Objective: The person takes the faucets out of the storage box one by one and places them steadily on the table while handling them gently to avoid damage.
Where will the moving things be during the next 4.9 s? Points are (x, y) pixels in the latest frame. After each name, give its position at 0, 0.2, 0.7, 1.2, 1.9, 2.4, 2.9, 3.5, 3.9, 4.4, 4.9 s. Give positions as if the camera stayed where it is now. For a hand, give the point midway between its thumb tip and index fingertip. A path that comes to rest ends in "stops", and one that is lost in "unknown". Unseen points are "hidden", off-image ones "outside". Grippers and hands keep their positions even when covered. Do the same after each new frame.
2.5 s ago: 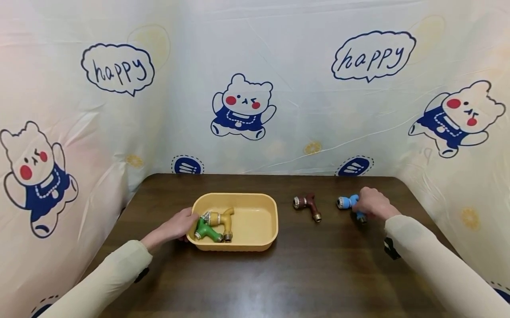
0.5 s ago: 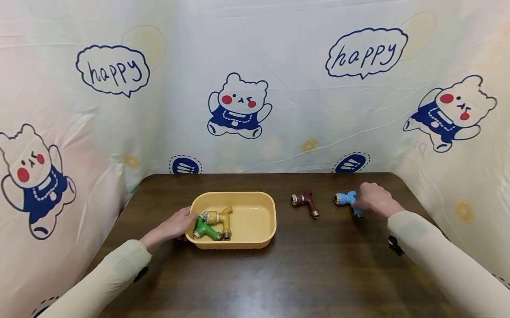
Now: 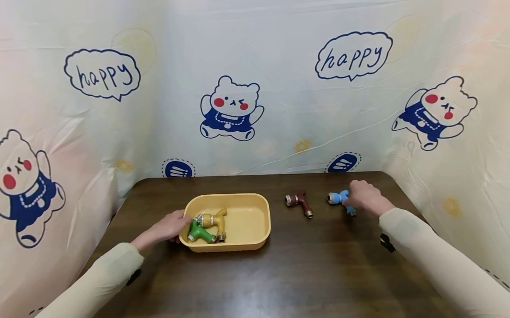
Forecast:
right hand: (342, 203) (341, 202) (336, 203) (330, 201) (322, 201) (313, 201) (303, 200) (289, 203) (282, 200) (272, 200) (264, 199)

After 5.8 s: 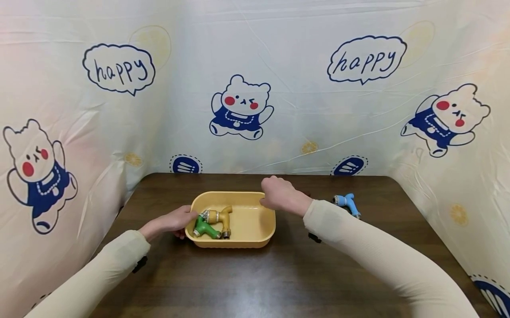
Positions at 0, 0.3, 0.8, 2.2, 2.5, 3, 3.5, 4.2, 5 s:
yellow faucet: (223, 216) (223, 216) (223, 216) (223, 216) (223, 216) (221, 217) (222, 216) (229, 218) (233, 218)
right hand: (258, 200) (255, 199) (246, 203) (227, 212) (222, 216) (215, 219) (216, 220) (228, 218) (231, 217)

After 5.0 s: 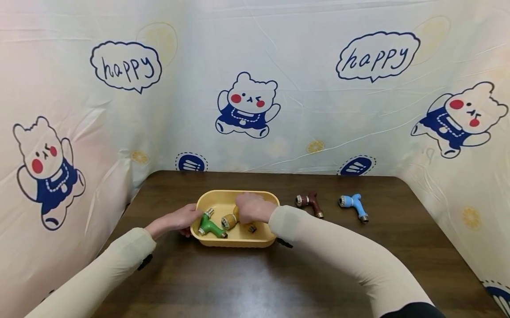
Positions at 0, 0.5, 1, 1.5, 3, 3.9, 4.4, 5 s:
yellow faucet: (238, 217) (238, 217) (238, 217) (238, 217) (241, 216) (243, 215) (243, 210) (246, 210)

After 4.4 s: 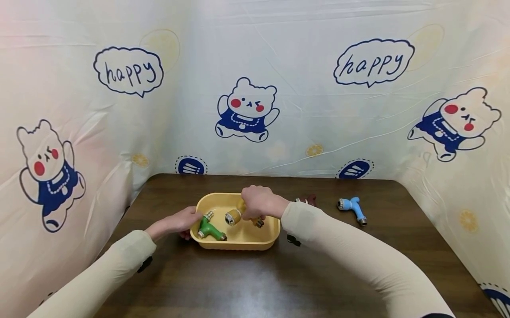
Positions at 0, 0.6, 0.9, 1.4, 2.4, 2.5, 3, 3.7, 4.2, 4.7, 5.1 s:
yellow faucet: (242, 213) (245, 213) (248, 214) (250, 216) (260, 214) (260, 214) (266, 214) (273, 215) (276, 215) (281, 214) (284, 216)
right hand: (238, 214) (243, 213) (245, 214) (248, 215) (257, 216) (258, 215) (264, 216) (272, 216) (275, 218) (280, 219) (284, 221)

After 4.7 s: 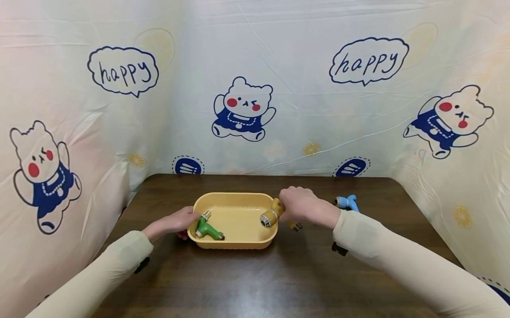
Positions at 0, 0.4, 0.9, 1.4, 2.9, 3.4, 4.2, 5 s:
yellow faucet: (278, 213) (281, 215) (285, 217) (290, 219) (303, 229) (306, 233) (310, 238) (314, 243)
right hand: (277, 217) (281, 220) (285, 223) (288, 223) (303, 237) (307, 242) (311, 247) (315, 252)

